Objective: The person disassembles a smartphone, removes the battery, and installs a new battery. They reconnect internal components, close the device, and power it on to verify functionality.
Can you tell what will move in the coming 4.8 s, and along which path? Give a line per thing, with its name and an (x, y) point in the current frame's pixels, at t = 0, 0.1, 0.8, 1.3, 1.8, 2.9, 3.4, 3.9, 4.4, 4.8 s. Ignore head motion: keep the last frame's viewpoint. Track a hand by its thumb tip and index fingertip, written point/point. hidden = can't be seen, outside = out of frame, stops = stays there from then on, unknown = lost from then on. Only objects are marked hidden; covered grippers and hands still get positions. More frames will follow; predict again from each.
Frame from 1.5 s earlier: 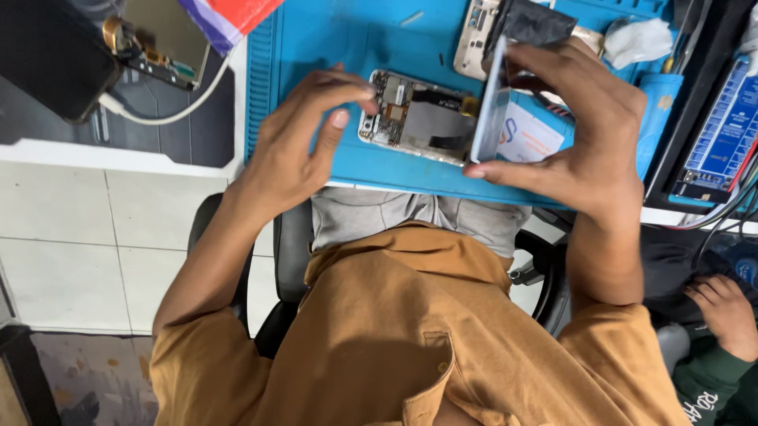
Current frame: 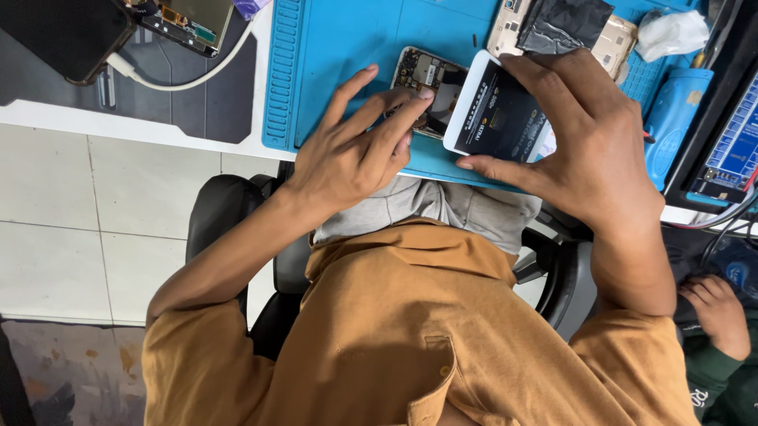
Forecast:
white-bezel phone screen with flex cable: (509, 116) (511, 116) (526, 122) (530, 112) (522, 112) (523, 107) (523, 115) (530, 117) (536, 127) (534, 129)
left hand: (403, 130)/(423, 89) (399, 129)/(421, 94) (406, 128)/(429, 96) (404, 126)/(427, 91) (405, 127)/(428, 92) (411, 133)/(437, 104) (401, 133)/(440, 94) (406, 120)/(410, 53) (409, 160)/(430, 97) (416, 157)/(436, 94)
right hand: (465, 161)/(510, 57) (467, 162)/(514, 58) (485, 167)/(540, 69) (485, 159)/(545, 57) (478, 163)/(538, 55) (478, 148)/(542, 51) (477, 157)/(541, 55) (481, 162)/(545, 62) (499, 169)/(546, 73) (503, 168)/(547, 77)

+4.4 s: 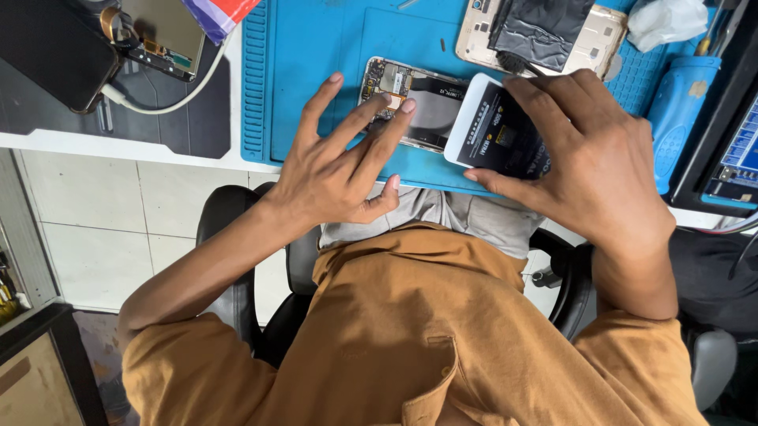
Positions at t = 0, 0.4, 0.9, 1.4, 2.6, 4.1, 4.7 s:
left hand: (389, 169)/(400, 107) (398, 165)/(409, 102) (389, 160)/(390, 106) (405, 167)/(420, 118) (397, 150)/(405, 107) (396, 158)/(395, 98) (383, 150)/(374, 23)
right hand: (476, 176)/(514, 77) (482, 174)/(519, 79) (488, 171)/(524, 80) (488, 172)/(529, 86) (492, 172)/(523, 85) (484, 174)/(503, 84) (485, 173)/(505, 80)

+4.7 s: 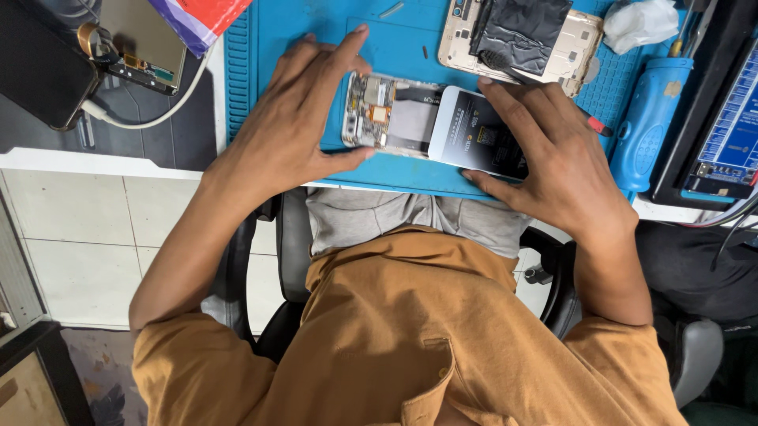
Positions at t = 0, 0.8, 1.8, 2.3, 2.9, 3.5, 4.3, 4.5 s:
phone chassis with exposed circuit board: (406, 116) (407, 121) (402, 120) (407, 121) (406, 122) (432, 108) (422, 95) (421, 94)
white-bezel phone screen with flex cable: (495, 136) (504, 138) (497, 134) (499, 134) (505, 134) (737, 116) (636, 94) (609, 98)
left hand: (371, 154)/(356, 30) (371, 167)/(386, 60) (375, 152)/(366, 143) (367, 143)/(368, 138) (357, 126)/(357, 85) (413, 154)/(418, 20) (373, 174)/(438, 81) (375, 174)/(437, 80)
right hand: (471, 174)/(486, 83) (483, 174)/(499, 85) (470, 181)/(504, 74) (472, 180)/(505, 74) (472, 183)/(520, 73) (621, 211)/outside (525, 188)/(749, 54) (513, 191)/(711, 57)

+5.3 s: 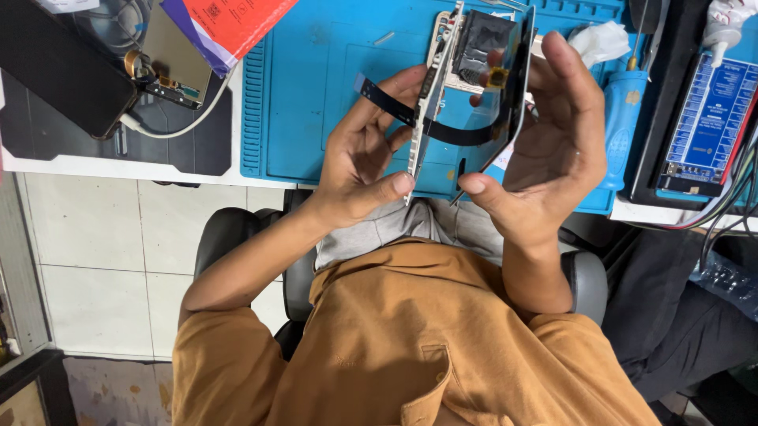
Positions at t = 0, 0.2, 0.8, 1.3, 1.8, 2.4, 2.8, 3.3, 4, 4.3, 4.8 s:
phone chassis with exposed circuit board: (431, 104) (430, 103) (427, 119) (420, 125) (440, 142) (438, 170) (435, 188) (433, 194) (425, 162) (420, 158) (424, 153)
white-bezel phone screen with flex cable: (507, 109) (495, 104) (474, 109) (471, 122) (506, 140) (513, 113) (488, 135) (480, 137) (497, 169) (469, 162) (462, 153)
left hand: (412, 181)/(409, 78) (411, 187)/(408, 79) (405, 191)/(410, 91) (393, 194)/(407, 94) (421, 204)/(396, 87) (437, 213)/(383, 110) (428, 223)/(385, 143) (426, 224)/(387, 151) (394, 221)/(381, 98) (393, 216)/(382, 98) (397, 216)/(386, 105)
right hand: (455, 181)/(555, 50) (454, 177)/(544, 51) (438, 189)/(524, 73) (431, 197)/(529, 84) (458, 211)/(541, 86) (525, 140)/(565, 81) (509, 167)/(565, 89) (508, 170)/(563, 88) (450, 212)/(567, 79) (425, 227)/(544, 83) (423, 224)/(516, 88)

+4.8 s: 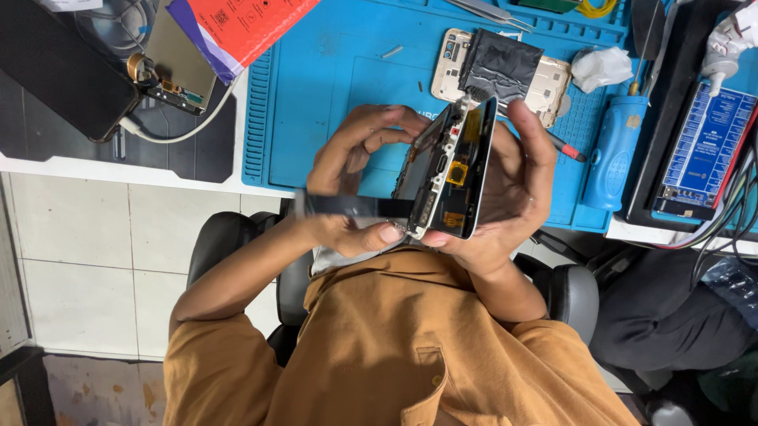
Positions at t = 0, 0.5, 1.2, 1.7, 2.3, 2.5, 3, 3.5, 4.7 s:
phone chassis with exposed circuit board: (429, 168) (427, 168) (415, 162) (420, 161) (430, 164) (431, 162) (435, 145) (439, 143) (418, 128)
white-bezel phone screen with flex cable: (467, 169) (454, 172) (445, 168) (448, 167) (444, 167) (445, 165) (455, 147) (447, 148) (418, 128)
left hand: (399, 230)/(393, 119) (400, 233)/(398, 118) (396, 229)/(395, 114) (390, 219)/(390, 103) (403, 234)/(409, 120) (404, 232)/(415, 130) (423, 218)/(410, 114) (425, 216)/(420, 110) (323, 124)/(464, 92)
right hand: (426, 240)/(521, 106) (412, 239)/(505, 124) (405, 237)/(505, 127) (414, 240)/(521, 129) (400, 239)/(501, 118) (396, 246)/(496, 116) (418, 216)/(455, 106) (452, 211)/(501, 43) (429, 238)/(510, 163)

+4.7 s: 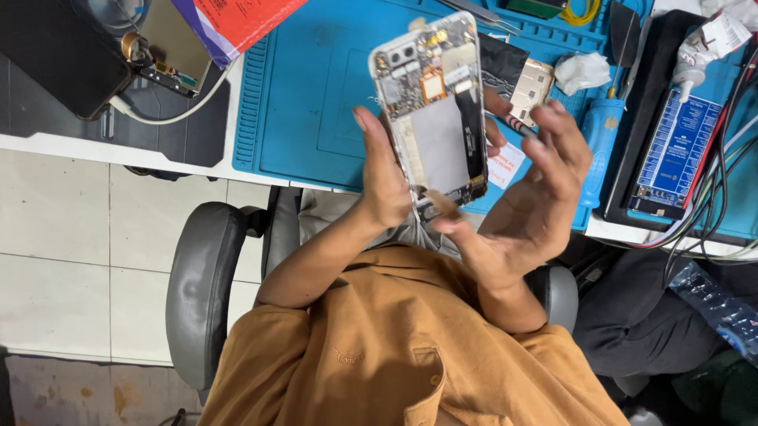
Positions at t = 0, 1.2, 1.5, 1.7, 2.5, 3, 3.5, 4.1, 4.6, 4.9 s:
phone chassis with exposed circuit board: (431, 118) (470, 156) (469, 156) (469, 158) (460, 165) (460, 166) (465, 175) (464, 161) (504, 143) (527, 142)
white-bezel phone screen with flex cable: (431, 118) (466, 150) (466, 150) (465, 152) (454, 159) (454, 161) (461, 169) (461, 156) (501, 132) (525, 135)
left hand: (342, 108)/(474, 88) (449, 177)/(464, 71) (439, 169)/(468, 76) (438, 167)/(472, 75) (428, 151)/(478, 105) (433, 152)/(478, 111) (455, 201)/(447, 80) (404, 158)/(453, 130) (419, 195)/(405, 148) (435, 197)/(422, 172)
right hand: (439, 222)/(519, 154) (450, 165)/(508, 104) (448, 170)/(539, 105) (434, 173)/(461, 153) (447, 159)/(459, 164) (445, 166)/(456, 166) (453, 179)/(528, 101) (471, 151)/(512, 108) (533, 123)/(588, 80) (574, 125)/(622, 82)

